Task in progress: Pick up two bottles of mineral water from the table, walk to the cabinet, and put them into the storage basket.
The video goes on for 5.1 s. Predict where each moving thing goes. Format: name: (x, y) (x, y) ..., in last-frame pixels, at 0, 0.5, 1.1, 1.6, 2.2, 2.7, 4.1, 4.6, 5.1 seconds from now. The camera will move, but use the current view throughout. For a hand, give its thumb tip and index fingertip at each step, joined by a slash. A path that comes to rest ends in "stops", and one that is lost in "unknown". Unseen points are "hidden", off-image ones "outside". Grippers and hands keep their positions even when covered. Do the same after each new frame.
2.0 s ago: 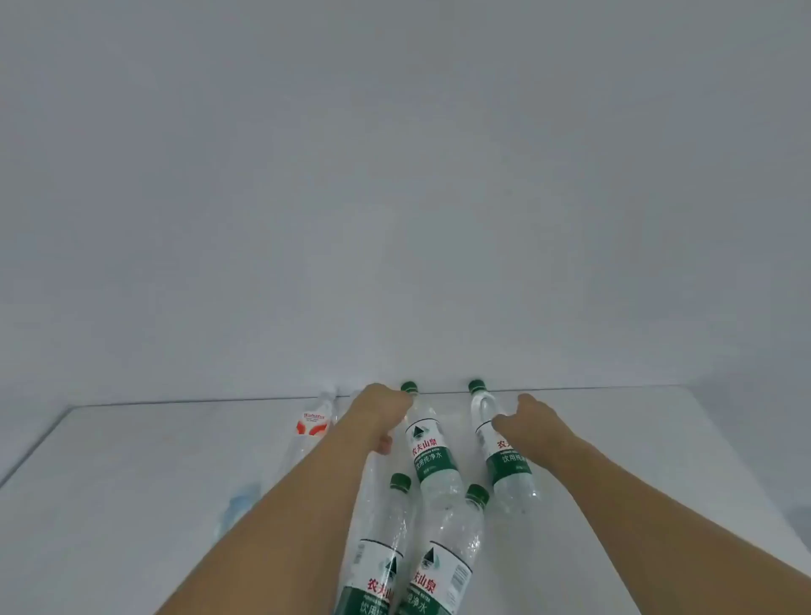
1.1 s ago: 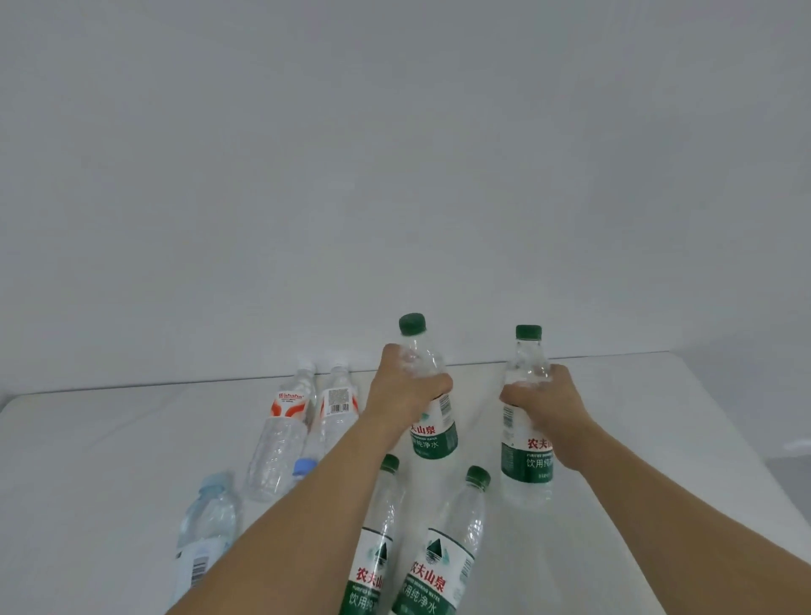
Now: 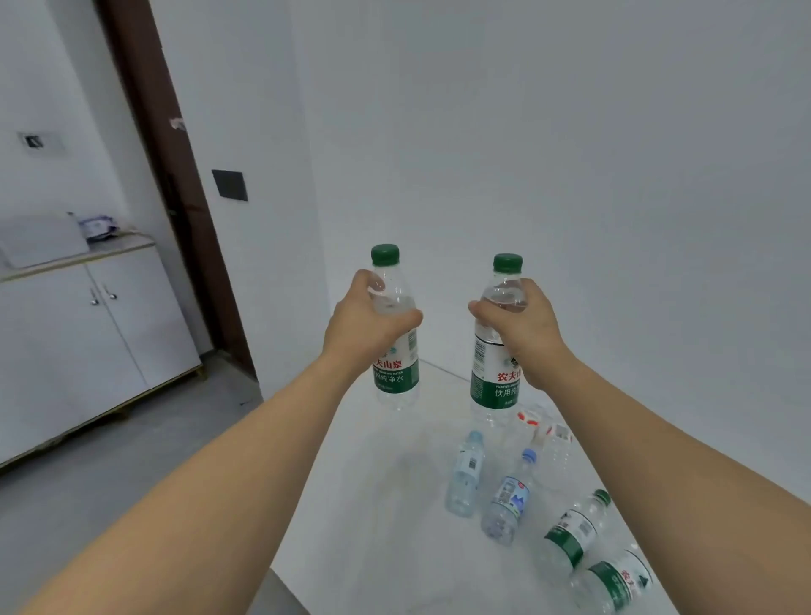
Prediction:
green-capped water bottle: (394, 334) (42, 391) outside outside outside outside outside outside outside
green-capped water bottle: (498, 347) (225, 368) outside (8, 304) outside outside outside (6, 170) (22, 172)
left hand: (417, 312)/(388, 287) (107, 351)/(51, 322) outside outside outside outside outside outside outside
right hand: (472, 303)/(493, 288) (183, 332)/(209, 308) outside outside outside outside outside (6, 153)/(9, 154) (18, 163)/(21, 163)

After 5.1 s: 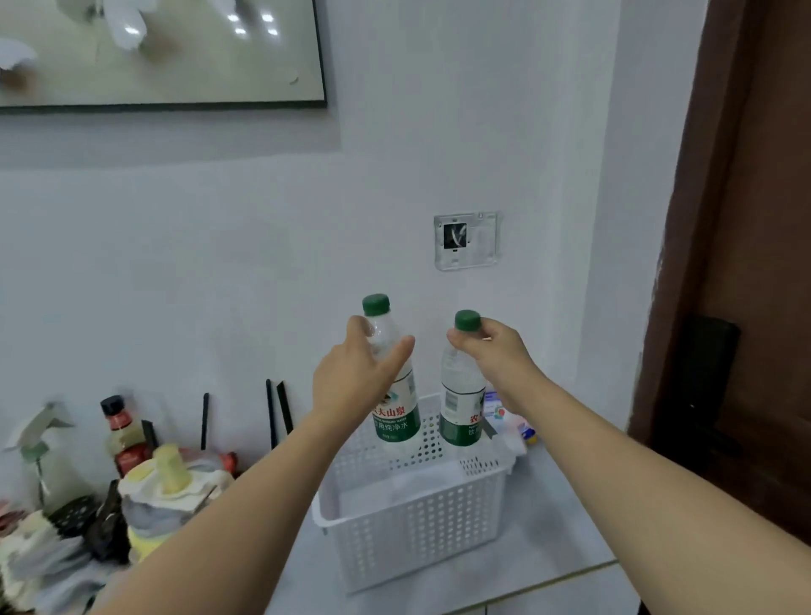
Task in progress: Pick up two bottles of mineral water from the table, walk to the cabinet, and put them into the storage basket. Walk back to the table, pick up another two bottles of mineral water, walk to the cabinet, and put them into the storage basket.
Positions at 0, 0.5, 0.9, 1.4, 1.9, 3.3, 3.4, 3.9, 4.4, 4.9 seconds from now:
green-capped water bottle: (393, 380) (410, 416) (418, 423) (424, 426) (419, 451) hidden hidden hidden hidden hidden
green-capped water bottle: (463, 387) (447, 416) (449, 417) (452, 418) (446, 435) hidden hidden hidden hidden hidden
left hand: (408, 335)/(372, 334) (426, 402)/(401, 389) (430, 416)/(411, 400) (433, 416)/(411, 396) (475, 365)/(470, 346) unknown
right hand: (446, 329)/(452, 325) (435, 392)/(439, 379) (438, 397)/(440, 386) (448, 396)/(455, 380) (539, 402)/(556, 380) unknown

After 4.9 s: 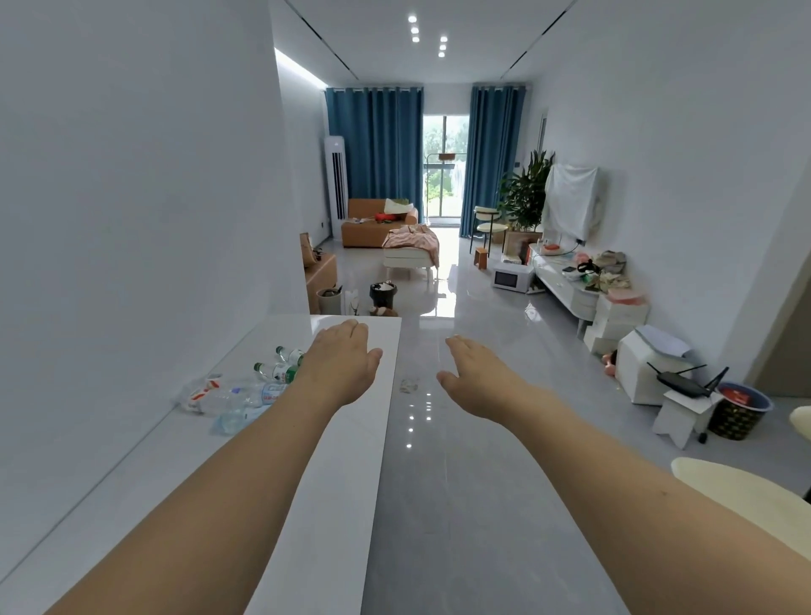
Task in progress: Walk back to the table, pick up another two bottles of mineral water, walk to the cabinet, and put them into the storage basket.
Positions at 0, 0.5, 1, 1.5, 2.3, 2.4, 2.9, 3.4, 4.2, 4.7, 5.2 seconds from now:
green-capped water bottle: (271, 375) (271, 375) (271, 375) (271, 375) (271, 375) (271, 375) (271, 375) (288, 371) (250, 285) stops
green-capped water bottle: (289, 361) (289, 361) (289, 361) (289, 361) (289, 361) (289, 361) (289, 361) (305, 356) (266, 285) (253, 280) (249, 279)
left hand: (376, 347)/(360, 331) (408, 284)/(395, 273) (372, 267)/(361, 258) (332, 262)/(320, 260) (259, 297)/(248, 305) (252, 307)/(251, 316) (262, 359)/(264, 362) (265, 351)/(261, 356) (221, 259)/(221, 259) (214, 249)/(217, 247) (212, 247)/(216, 244)
right hand: (440, 368)/(450, 335) (456, 299)/(458, 283) (417, 278)/(419, 272) (375, 268)/(376, 261) (306, 287)/(300, 283) (300, 293)/(294, 290) (283, 346)/(289, 345) (282, 343)/(287, 346) (236, 267)/(228, 268) (224, 257)/(213, 256) (221, 255)/(215, 256)

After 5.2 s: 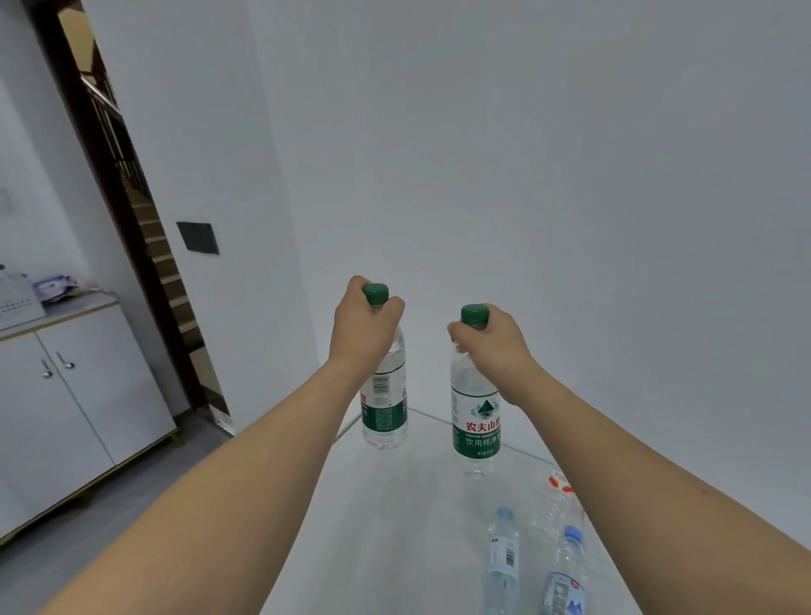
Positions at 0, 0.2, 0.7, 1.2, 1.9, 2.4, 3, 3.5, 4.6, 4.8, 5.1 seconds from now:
green-capped water bottle: (383, 372) (329, 374) (120, 412) outside hidden outside outside outside outside outside outside
green-capped water bottle: (475, 393) (426, 386) (260, 403) outside outside outside outside outside outside outside outside
left hand: (395, 301)/(383, 298) (338, 299)/(328, 297) (119, 315)/(103, 313) outside unknown
right hand: (454, 327)/(457, 324) (403, 320)/(406, 317) (216, 333)/(224, 328) outside outside outside outside outside outside outside outside

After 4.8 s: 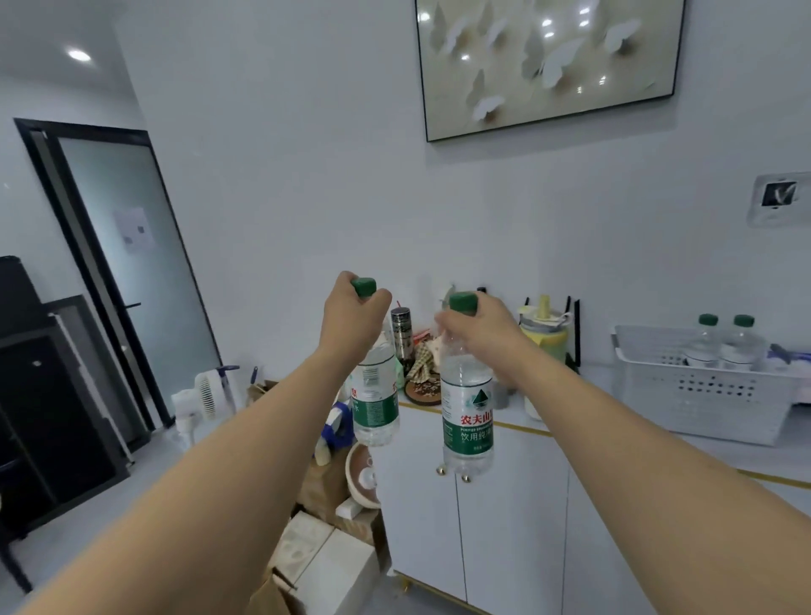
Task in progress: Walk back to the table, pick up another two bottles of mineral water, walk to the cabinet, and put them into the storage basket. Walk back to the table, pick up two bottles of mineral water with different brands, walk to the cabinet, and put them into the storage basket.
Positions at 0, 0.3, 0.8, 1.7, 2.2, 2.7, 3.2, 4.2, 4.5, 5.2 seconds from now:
green-capped water bottle: (373, 368) (469, 314) (605, 264) (661, 281) (651, 317) (645, 334) (645, 336) hidden hidden hidden
green-capped water bottle: (466, 389) (560, 336) (669, 283) (688, 299) (681, 325) (673, 340) (674, 342) hidden hidden hidden
left hand: (381, 294)/(372, 290) (471, 256)/(462, 252) (596, 215)/(588, 213) (659, 255)/(648, 253) (645, 302)/(635, 299) (638, 322)/(633, 314) (636, 298)/(623, 290) (375, 285)/(353, 280) (258, 390)/(214, 391) unknown
right hand: (438, 313)/(440, 307) (532, 275)/(535, 268) (643, 232)/(643, 233) (663, 267)/(668, 270) (657, 313)/(668, 308) (653, 331)/(665, 324) (659, 311)/(657, 301) (429, 286)/(417, 276) (339, 355)/(314, 342) unknown

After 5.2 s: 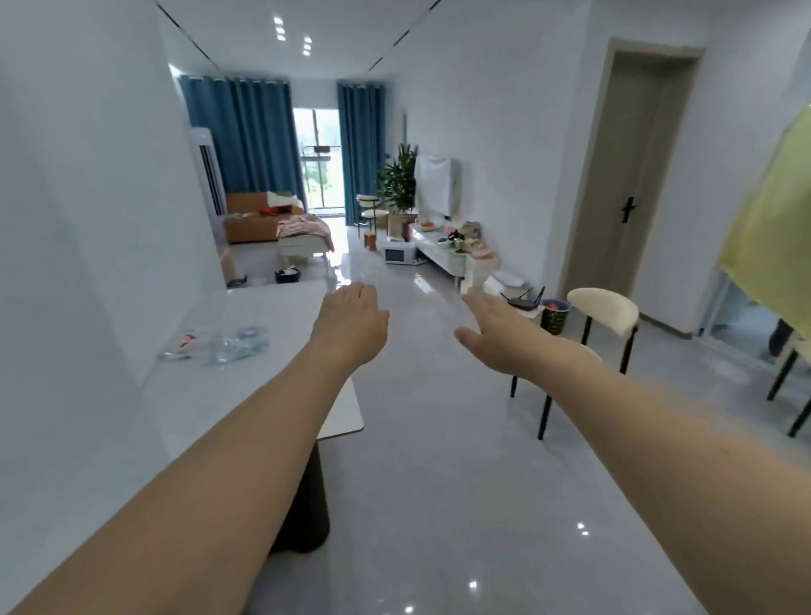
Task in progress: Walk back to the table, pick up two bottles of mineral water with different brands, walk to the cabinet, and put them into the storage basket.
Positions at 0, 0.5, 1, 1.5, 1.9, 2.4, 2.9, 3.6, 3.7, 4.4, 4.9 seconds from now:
pale blue water bottle: (232, 353) (232, 353) (232, 353) (232, 353) (232, 353) (232, 353) (232, 353) (246, 358) (247, 358) (252, 282) (295, 259)
blue-capped water bottle: hidden hidden hidden hidden (247, 338) (247, 338) (247, 338) (250, 339) (258, 337) (257, 278) (281, 250)
left hand: (381, 307)/(367, 296) (353, 302)/(337, 293) (327, 276)/(314, 271) (322, 262)/(311, 264) (280, 266)/(271, 272) (237, 284)/(239, 288) (218, 335)/(219, 341) (215, 350)/(217, 362) (218, 353)/(220, 362) (223, 274)/(228, 274) (269, 242)/(275, 243)
right hand: (456, 326)/(463, 297) (414, 304)/(415, 288) (375, 271)/(373, 259) (361, 255)/(358, 245) (320, 256)/(316, 249) (279, 264)/(273, 261) (241, 312)/(240, 315) (231, 340)/(234, 338) (239, 339)/(241, 338) (232, 275)/(236, 275) (261, 245)/(259, 247)

